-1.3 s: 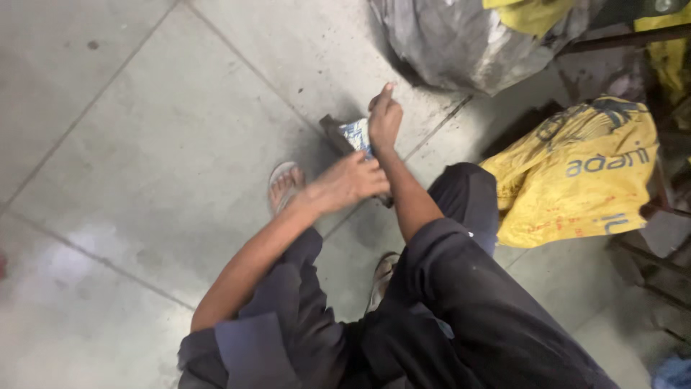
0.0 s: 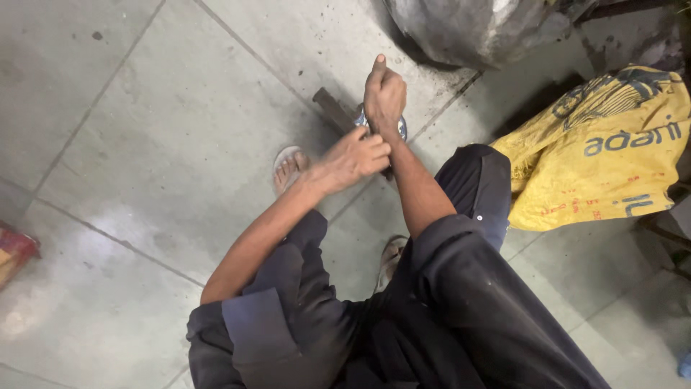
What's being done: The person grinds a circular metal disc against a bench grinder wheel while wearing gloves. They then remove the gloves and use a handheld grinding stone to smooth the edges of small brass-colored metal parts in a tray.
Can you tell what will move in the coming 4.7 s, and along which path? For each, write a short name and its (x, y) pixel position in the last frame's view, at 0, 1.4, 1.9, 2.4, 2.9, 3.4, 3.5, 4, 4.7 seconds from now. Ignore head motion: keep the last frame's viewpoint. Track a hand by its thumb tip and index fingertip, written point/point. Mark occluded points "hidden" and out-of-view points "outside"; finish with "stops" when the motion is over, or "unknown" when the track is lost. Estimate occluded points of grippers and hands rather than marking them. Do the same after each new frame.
stack of dark abrasive sheets with blue-white printed backing: (354, 128) (352, 126) (348, 122) (344, 127) (340, 117) (341, 115) (340, 112) (337, 107) (349, 123)
left hand: (376, 162)/(377, 162) (354, 148)/(369, 143) (357, 159)/(369, 147) (352, 162)/(369, 150) (353, 150)/(362, 140) (354, 140)/(368, 133) (356, 137)/(368, 131) (369, 143)/(371, 139) (337, 137)/(354, 126)
right hand: (380, 52)/(374, 87) (385, 64)/(363, 92) (384, 53)/(366, 81) (379, 58)/(360, 83) (370, 77)/(350, 89) (363, 56)/(351, 84) (365, 46)/(352, 77) (366, 36)/(355, 65) (376, 44)/(356, 72)

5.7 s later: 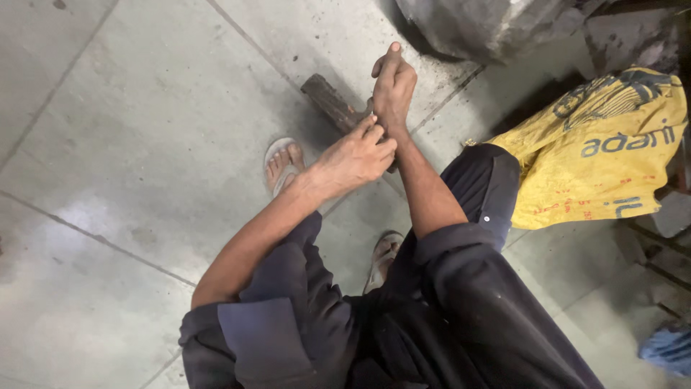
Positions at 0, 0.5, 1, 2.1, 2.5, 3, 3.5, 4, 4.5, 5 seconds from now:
stack of dark abrasive sheets with blue-white printed backing: (350, 119) (339, 115) (360, 130) (335, 128) (353, 112) (378, 134) (365, 137) (381, 137) (357, 124) (377, 132)
left hand: (377, 164)/(376, 157) (372, 177)/(372, 167) (348, 146)/(363, 133) (357, 191)/(358, 185) (340, 132)/(361, 123) (384, 156)/(400, 144) (395, 195)/(393, 193) (355, 144)/(384, 137) (372, 184)/(386, 171) (354, 141)/(373, 129)
right hand: (397, 48)/(377, 81) (379, 44)/(359, 75) (403, 73)/(383, 80) (370, 63)/(356, 86) (398, 48)/(374, 70) (396, 70)/(381, 94) (396, 83)/(382, 106) (408, 67)/(391, 76) (391, 69)/(377, 80) (419, 67)/(395, 84)

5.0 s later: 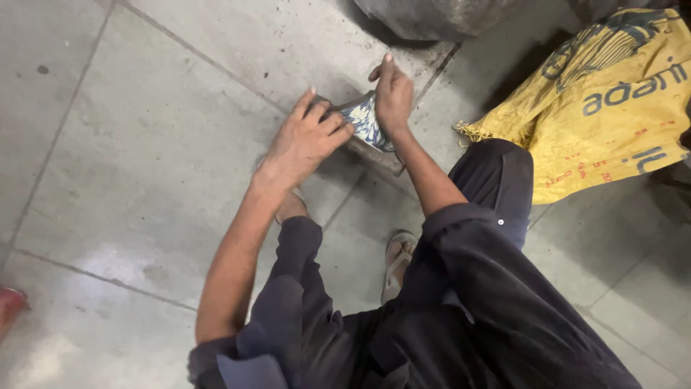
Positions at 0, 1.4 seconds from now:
stack of dark abrasive sheets with blue-white printed backing: (358, 132) (327, 121)
left hand: (334, 144)/(350, 129) (348, 162)/(359, 143)
right hand: (388, 57)/(370, 81) (338, 46)/(333, 71)

